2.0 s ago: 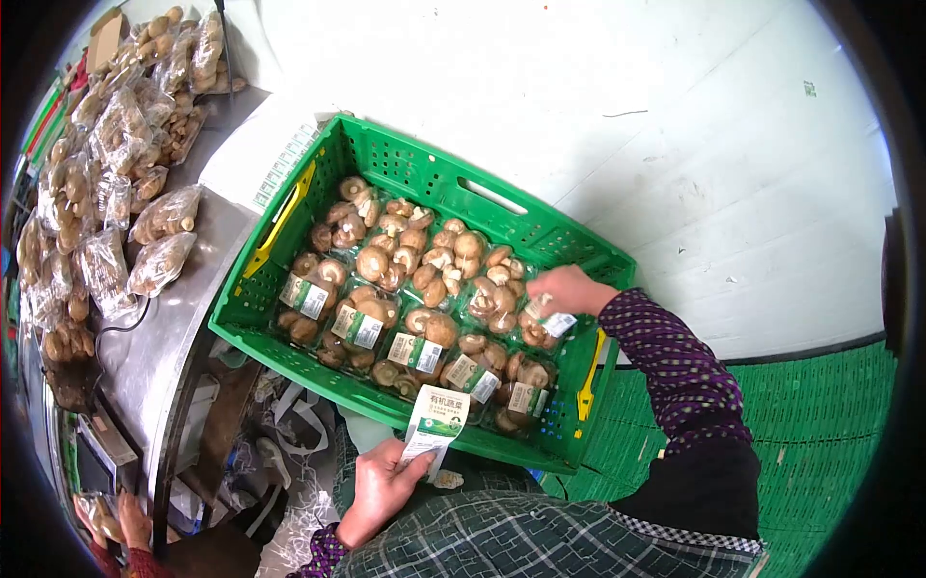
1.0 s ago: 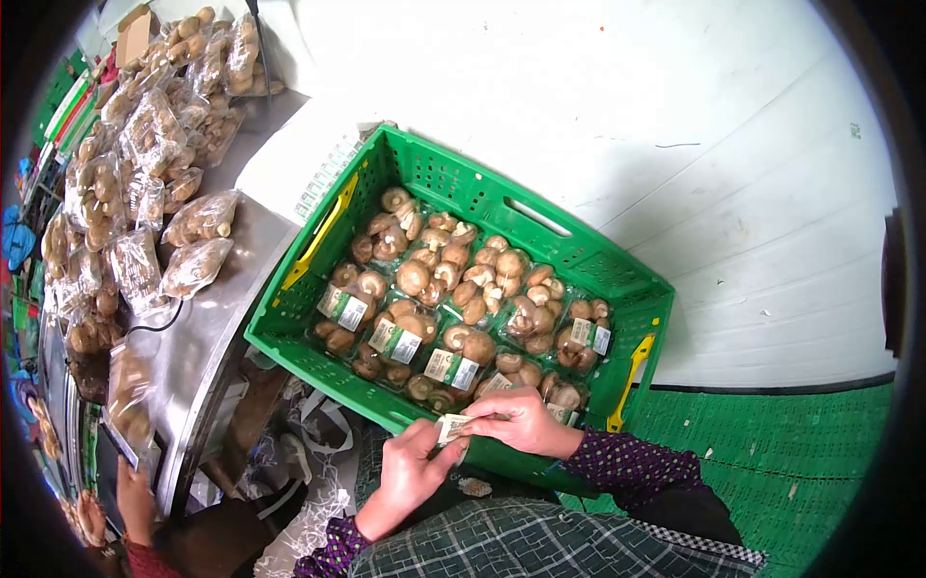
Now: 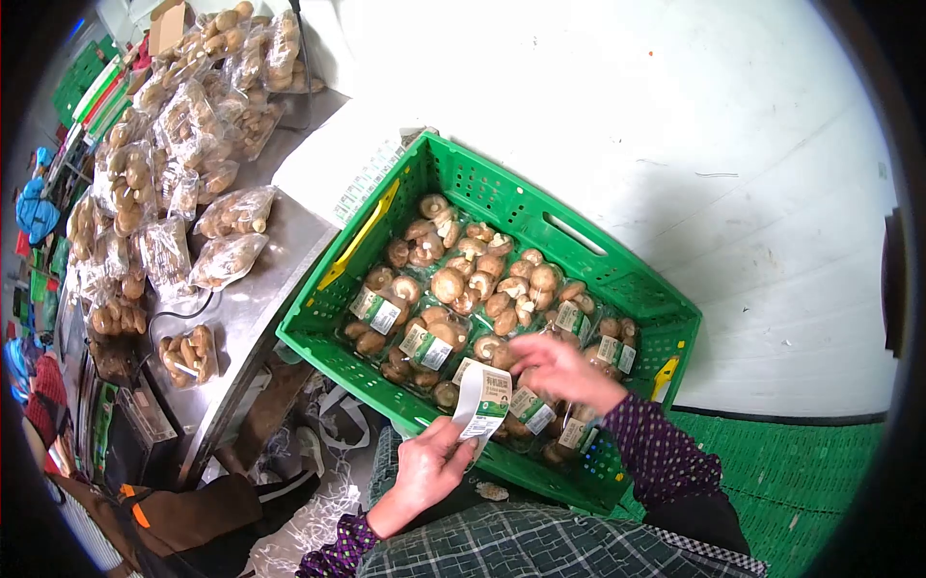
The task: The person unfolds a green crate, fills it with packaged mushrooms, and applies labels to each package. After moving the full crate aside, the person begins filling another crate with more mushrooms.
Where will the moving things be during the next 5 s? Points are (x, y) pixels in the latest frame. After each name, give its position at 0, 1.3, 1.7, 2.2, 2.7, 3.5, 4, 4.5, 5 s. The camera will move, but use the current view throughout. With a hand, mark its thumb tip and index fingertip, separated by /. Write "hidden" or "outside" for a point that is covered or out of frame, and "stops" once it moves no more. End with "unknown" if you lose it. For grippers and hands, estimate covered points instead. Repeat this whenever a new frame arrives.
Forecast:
strip of product labels: (482, 403) (429, 374) (420, 391) (381, 356) (393, 373) (362, 364) (364, 356) (312, 334) (307, 399)
left hand: (472, 444)/(469, 426) (418, 412)/(414, 394) (420, 401)/(399, 409) (386, 387)/(379, 384) (393, 378)/(384, 370) (361, 352)/(349, 357) (365, 390)/(359, 385) (314, 370)/(312, 358) (313, 397)/(307, 398)
right hand: (522, 377)/(519, 347) (452, 352)/(443, 328) (445, 341)/(443, 337) (461, 266)/(444, 244) (409, 365)/(400, 349) (382, 354)/(375, 349) (415, 228)/(417, 219) (391, 238)/(395, 230) (308, 386)/(301, 376)

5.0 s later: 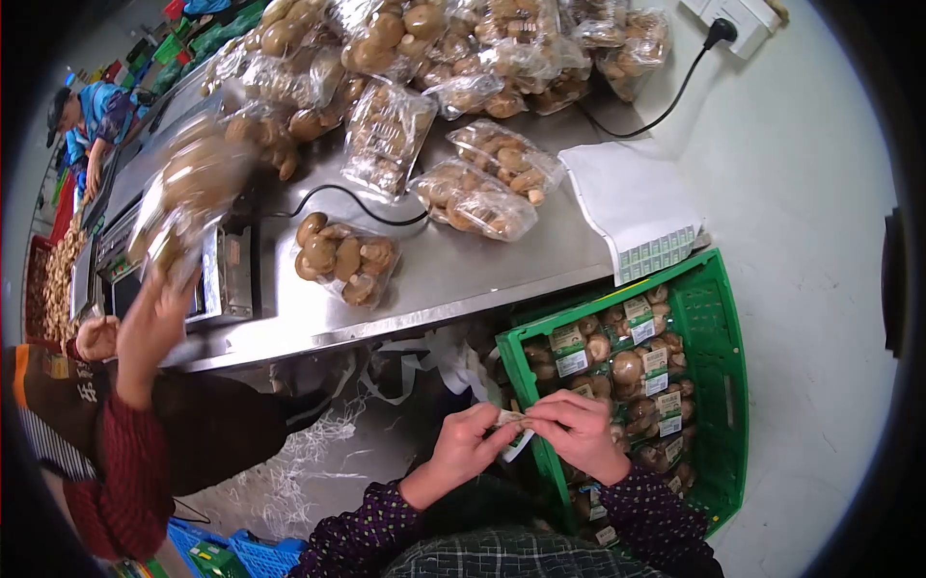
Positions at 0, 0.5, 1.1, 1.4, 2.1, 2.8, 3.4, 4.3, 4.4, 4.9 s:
strip of product labels: (514, 431) (473, 345) hidden hidden hidden hidden hidden hidden hidden (470, 327)
white sheet of small green stickers: (632, 205) (632, 205) (645, 197) (665, 212) (684, 362) (656, 521) (616, 515) (599, 444) (591, 433) (548, 425)
left hand: (517, 429)/(505, 425) (459, 322)/(457, 342) (629, 236)/(612, 247) (651, 203)/(649, 205) (628, 369)/(622, 378) (706, 485)/(683, 492) (655, 472)/(611, 497) (600, 331)/(582, 338) (578, 320)/(559, 328) (487, 330)/(478, 332)
right hand: (529, 423)/(533, 412) (510, 407)/(518, 396) (515, 416)/(520, 402) (655, 376)/(639, 353) (740, 424)/(766, 384) (728, 515)/(752, 485) (685, 506)/(703, 474) (663, 432)/(676, 414) (677, 392)/(680, 380) (670, 319)/(679, 320)

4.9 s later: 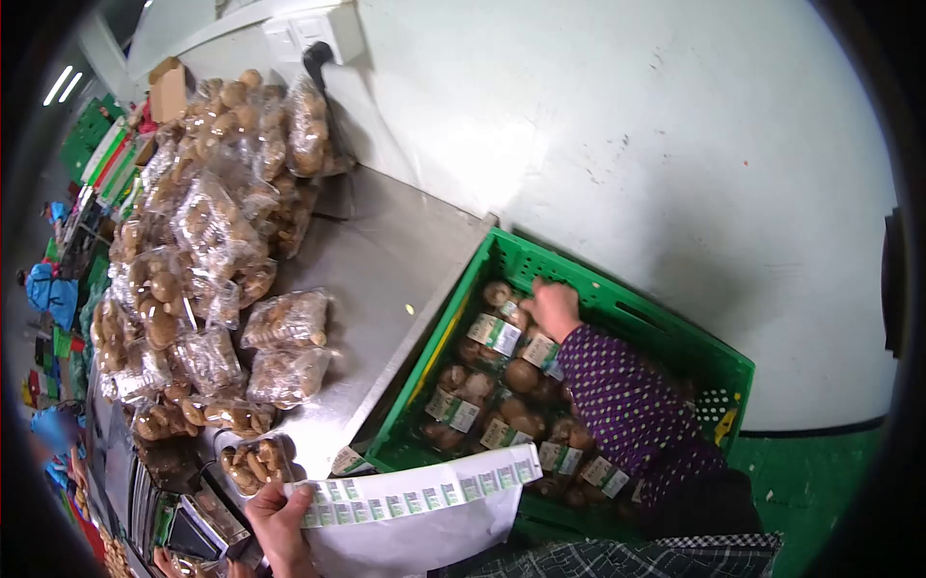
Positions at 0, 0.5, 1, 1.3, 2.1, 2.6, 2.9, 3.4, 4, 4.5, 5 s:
white sheet of small green stickers: (412, 513) (451, 534) (490, 545) (517, 552) (576, 577) outside outside (487, 564) (471, 553) (473, 555) (460, 562)
left hand: (307, 489)/(304, 493) (338, 507)/(336, 497) (383, 520)/(380, 521) (418, 530)/(410, 541) (526, 563)/(513, 562) (523, 571)/(505, 577) (495, 556)/(490, 570) outside/(357, 560) (331, 555)/(354, 561) (331, 564)/(354, 567) outside
right hand: (521, 308)/(531, 299) (570, 330)/(576, 318) (631, 349)/(625, 339) (655, 370)/(648, 363) (589, 555)/(588, 523) outside/(566, 573) (553, 569)/(557, 564) (696, 392)/(700, 392) (666, 458)/(668, 450) (629, 457)/(626, 447) (578, 424)/(573, 411)

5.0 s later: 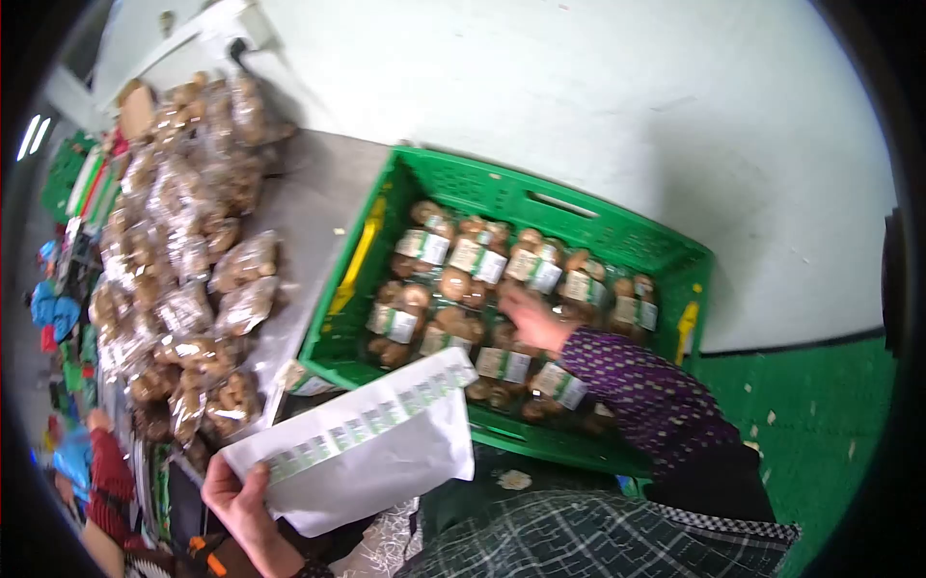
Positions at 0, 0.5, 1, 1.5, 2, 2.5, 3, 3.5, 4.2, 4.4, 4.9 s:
white sheet of small green stickers: (362, 445) (371, 442) (366, 456) (362, 459) (365, 454) (366, 467) (347, 475) (301, 419) (336, 184) stops
left hand: (258, 463)/(249, 449) (265, 455)/(261, 448) (260, 448)/(260, 443) (270, 436)/(267, 428) (277, 428)/(279, 427) (279, 448)/(281, 449) (270, 460)/(271, 458) (209, 411)/(213, 409) (287, 228)/(267, 219) (265, 235)/(255, 232) (230, 237)/(219, 228)
right hand: (514, 325)/(505, 311) (456, 359)/(444, 353) (453, 373)/(456, 373) (428, 406)/(413, 377) (429, 415)/(420, 396) (451, 333)/(449, 334) (427, 301)/(433, 293) (407, 285)/(416, 272) (242, 231)/(236, 203) (229, 237)/(222, 210) (221, 260)/(231, 231)

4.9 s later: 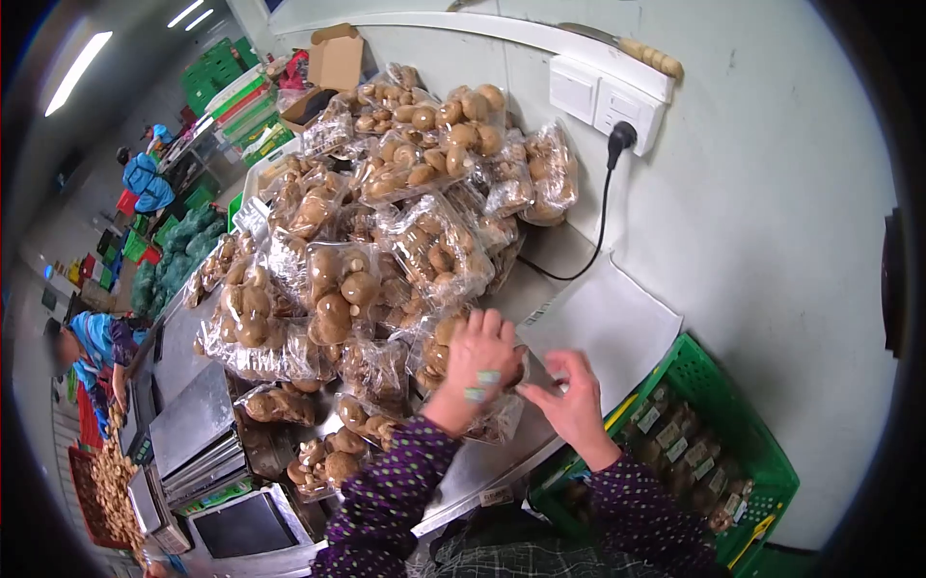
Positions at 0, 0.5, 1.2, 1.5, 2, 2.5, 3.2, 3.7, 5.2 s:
wrapped pack of large mushrooms: (456, 354) (441, 372) (655, 399) (657, 405) (652, 403) stops
wrapped pack of mushrooms: (492, 419) (504, 429) (719, 445) (714, 446) (690, 431) (687, 428) (677, 436) stops
wrapped pack of mushrooms: (506, 373) (506, 373) (506, 373) (506, 373) (506, 373) (506, 373) (630, 399) (710, 455) hidden
wrapped pack of mushrooms: (369, 422) (369, 422) (369, 422) (369, 422) (369, 422) (369, 422) (369, 422) (369, 422) (712, 480)
left hand: (516, 354)/(504, 334) (475, 374)/(457, 342) (680, 399)/(656, 380) (661, 441)/(667, 396) (639, 451)/(658, 399) (654, 464)/(665, 440) (623, 416)/(617, 411) (626, 530)/(622, 506) (694, 552)/(721, 486)
right hand: (518, 394)/(542, 366) (526, 430)/(528, 422) (680, 468)/(690, 463) (713, 450)/(735, 453) (687, 440)/(718, 426) (692, 431)/(708, 419) (677, 490)/(696, 460) (710, 455)/(726, 450) (712, 514)/(730, 484)

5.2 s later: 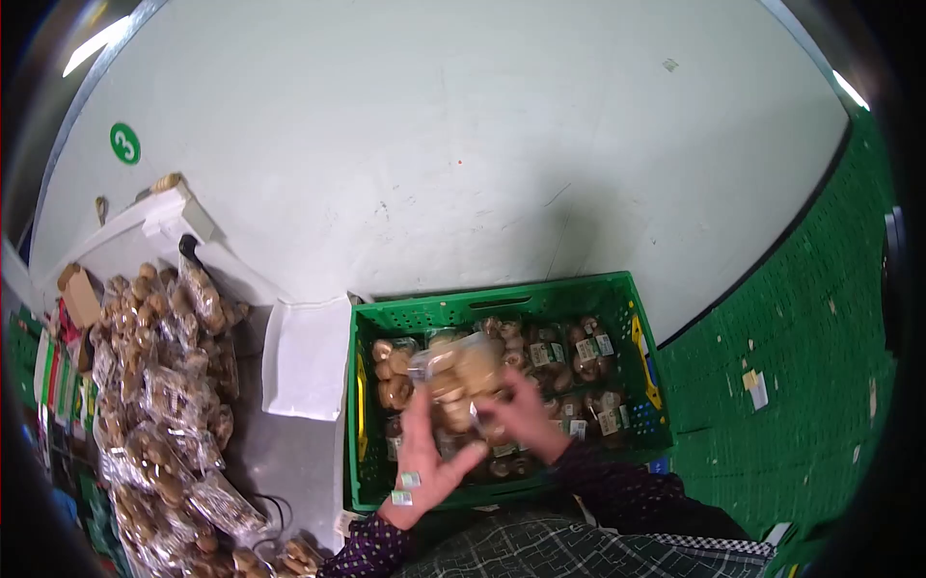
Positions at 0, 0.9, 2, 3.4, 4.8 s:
wrapped pack of mushrooms: (460, 379) (487, 372) hidden (552, 343) hidden
wrapped pack of mushrooms: hidden (233, 567) (527, 365) (597, 336) hidden
left hand: (480, 450)/(419, 388) (247, 577)/(225, 573) (533, 405)/(513, 382) (564, 380)/(565, 361) (307, 570)/(274, 556)
right hand: (473, 406)/(483, 365) (502, 388)/(499, 371) (541, 391)/(545, 354) (593, 310)/(611, 292) (370, 549)/(348, 538)

